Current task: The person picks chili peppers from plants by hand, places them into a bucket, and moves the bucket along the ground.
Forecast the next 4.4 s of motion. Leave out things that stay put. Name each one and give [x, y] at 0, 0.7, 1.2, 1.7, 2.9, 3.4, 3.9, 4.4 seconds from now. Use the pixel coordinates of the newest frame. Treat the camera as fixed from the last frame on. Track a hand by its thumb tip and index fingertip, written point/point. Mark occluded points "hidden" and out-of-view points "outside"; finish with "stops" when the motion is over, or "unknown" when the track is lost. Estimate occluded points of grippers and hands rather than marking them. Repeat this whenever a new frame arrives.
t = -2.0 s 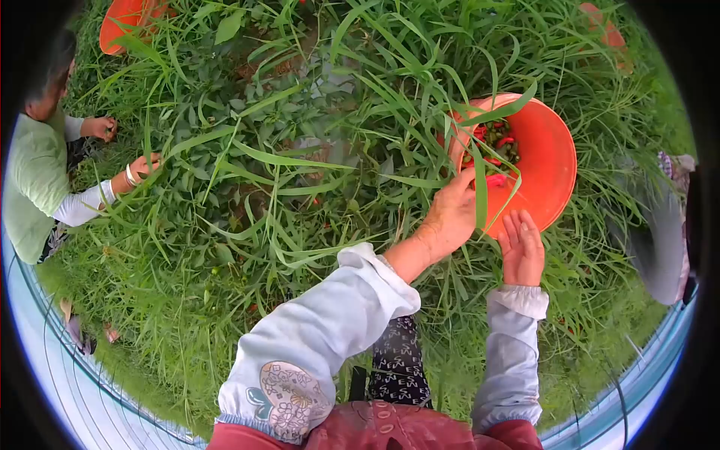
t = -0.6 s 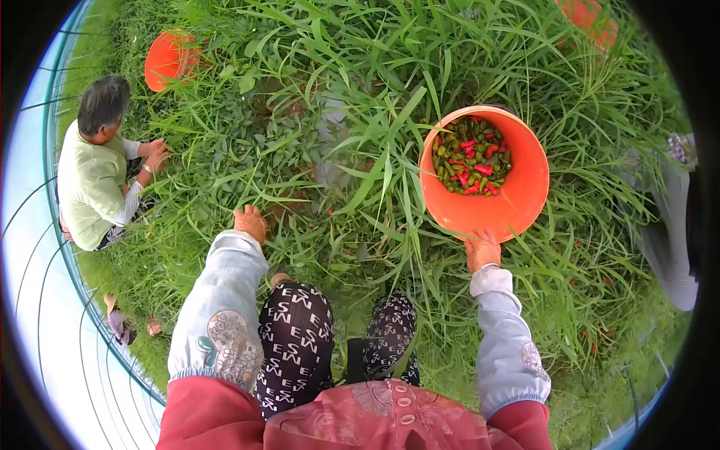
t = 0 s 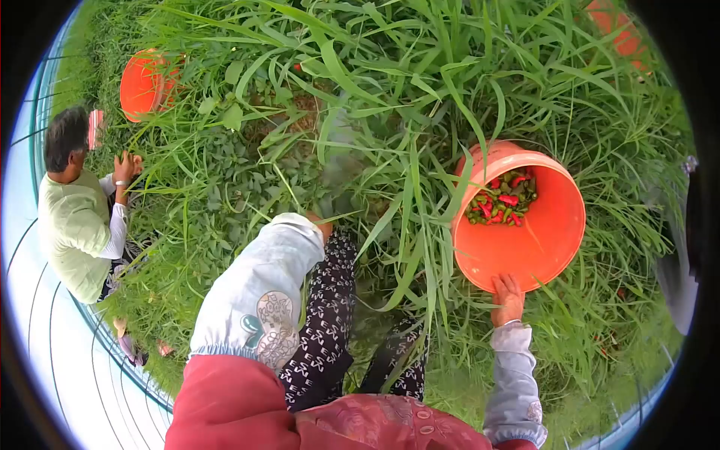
orange plastic bucket: [519, 218] [519, 206] [521, 208] [520, 213] [498, 198] stops
left hand: [321, 232]/[321, 228] [313, 188]/[312, 184] [304, 193]/[303, 188] [306, 196]/[304, 189] [260, 239]/[253, 226] [275, 234]/[284, 222] [233, 271]/[236, 265] [231, 273]/[234, 265]
right hand: [498, 296]/[496, 279] [495, 280]/[496, 271] stops

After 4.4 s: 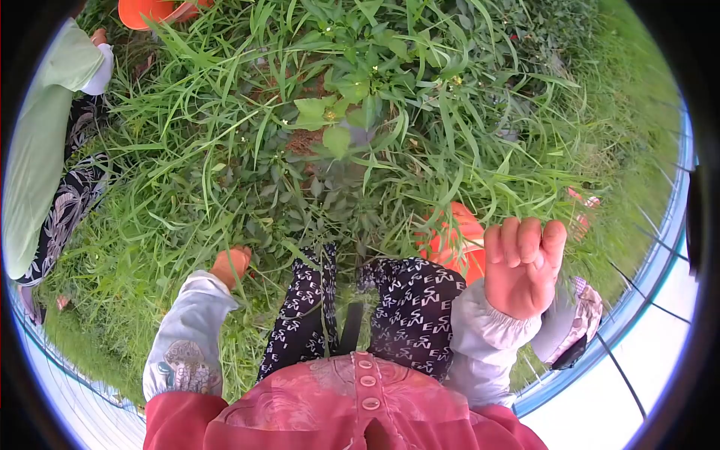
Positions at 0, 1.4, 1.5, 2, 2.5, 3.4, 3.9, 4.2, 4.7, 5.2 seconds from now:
handful of chili peppers: hidden [363, 210] [352, 213] [324, 213] [304, 213] hidden hidden hidden hidden hidden
left hand: [242, 262]/[244, 253] [285, 144]/[290, 127] [256, 146]/[258, 127] [251, 212]/[243, 208] [275, 241]/[266, 225] [302, 249]/[303, 240] [252, 221]/[245, 209] [251, 228]/[244, 212] [269, 245]/[270, 228] [229, 230]/[230, 220]
right hand: [539, 262]/[551, 234] [356, 194]/[351, 190] [344, 203]/[339, 200] [314, 206]/[310, 203] [297, 218]/[293, 209] [291, 225]/[275, 216] [299, 219]/[284, 215] [296, 222]/[277, 216] [293, 226]/[272, 220] [297, 229]/[276, 225]

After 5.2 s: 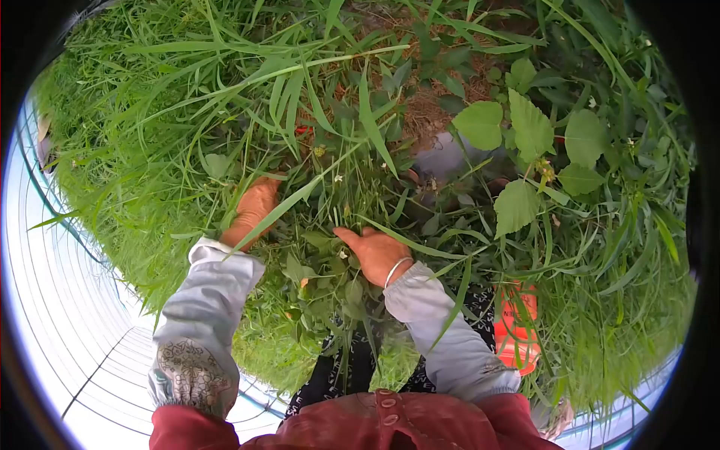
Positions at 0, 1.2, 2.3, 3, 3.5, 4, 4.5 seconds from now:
left hand: [272, 194]/[279, 180] [282, 237]/[288, 228] [373, 135]/[377, 125] [336, 212]/[348, 195] [326, 198]/[340, 182] [325, 196]/[338, 185] [326, 142]/[326, 133]
right hand: [369, 250]/[342, 229] [368, 251]/[344, 232] [361, 254]/[349, 243] [366, 247]/[343, 217] [390, 217]/[386, 192] [415, 203]/[408, 184] [463, 224]/[460, 205]

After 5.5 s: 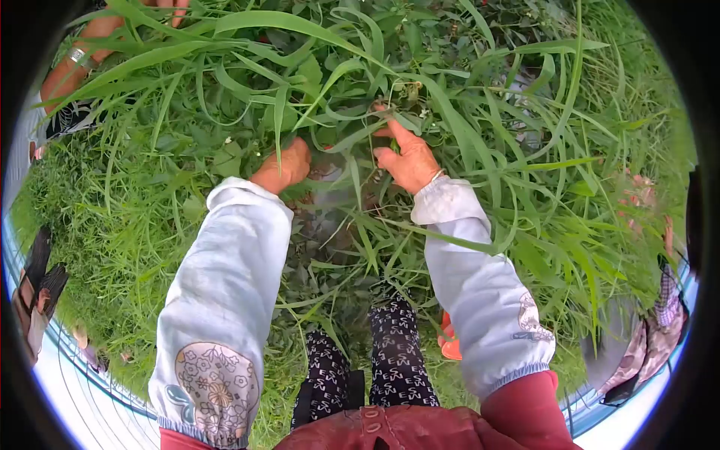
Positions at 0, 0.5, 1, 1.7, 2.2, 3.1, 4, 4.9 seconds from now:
handful of chili peppers: hidden [412, 150] [403, 201] [382, 287] [386, 295] hidden [454, 277] [494, 238]
left hand: [303, 168]/[301, 155] [339, 143]/[340, 146] [329, 220]/[337, 220] [379, 275]/[380, 254] [387, 244]/[387, 255] [267, 279]/[269, 271] [444, 127]/[449, 116] [301, 160]/[320, 143]
right hand: [379, 149]/[379, 109] [394, 155]/[399, 120] [422, 222]/[411, 199] [381, 267]/[365, 267] [381, 278]/[363, 290] [510, 234]/[509, 221] [467, 261]/[465, 251] [503, 213]/[495, 208]

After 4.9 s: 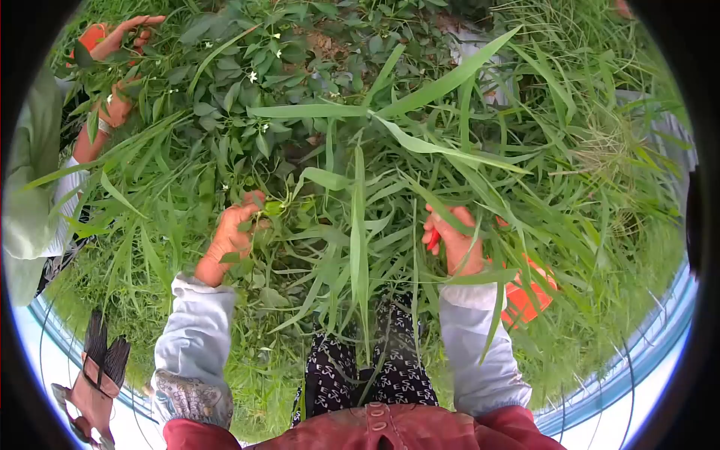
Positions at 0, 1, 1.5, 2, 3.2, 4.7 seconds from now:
handful of chili peppers: [433, 240] [341, 243] [299, 244] [304, 200] [306, 245] [322, 244]
left hand: [261, 226]/[270, 208] [276, 243]/[284, 218] [282, 245]/[285, 225] [286, 246]/[289, 230] [275, 253]/[280, 244] [293, 254]/[296, 239]
right hand: [436, 214]/[430, 211] [290, 238]/[289, 222] [291, 254]/[299, 246] [288, 192]/[292, 184] [288, 229]/[289, 227] [307, 250]/[300, 237]

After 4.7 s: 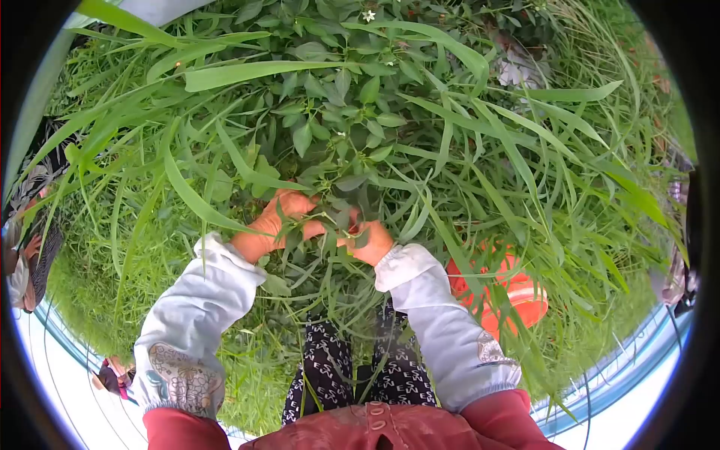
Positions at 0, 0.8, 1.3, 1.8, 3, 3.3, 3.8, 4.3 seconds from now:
handful of chili peppers: [353, 228] [397, 257] [343, 259] [348, 222] [358, 274] [397, 251] [359, 228] [380, 222]
left hand: [325, 234]/[330, 217] [299, 146]/[284, 129] [353, 137]/[331, 130] [339, 176]/[338, 165] [317, 258]/[315, 254] [320, 261]/[317, 250] [335, 283]/[353, 252] [312, 202]/[315, 191]
right hand: [334, 232]/[328, 216] [392, 234]/[384, 231] [331, 235]/[326, 218] [346, 193]/[344, 197] [347, 279]/[335, 267] [383, 267]/[381, 251] [345, 211]/[344, 209] [360, 194]/[359, 191]

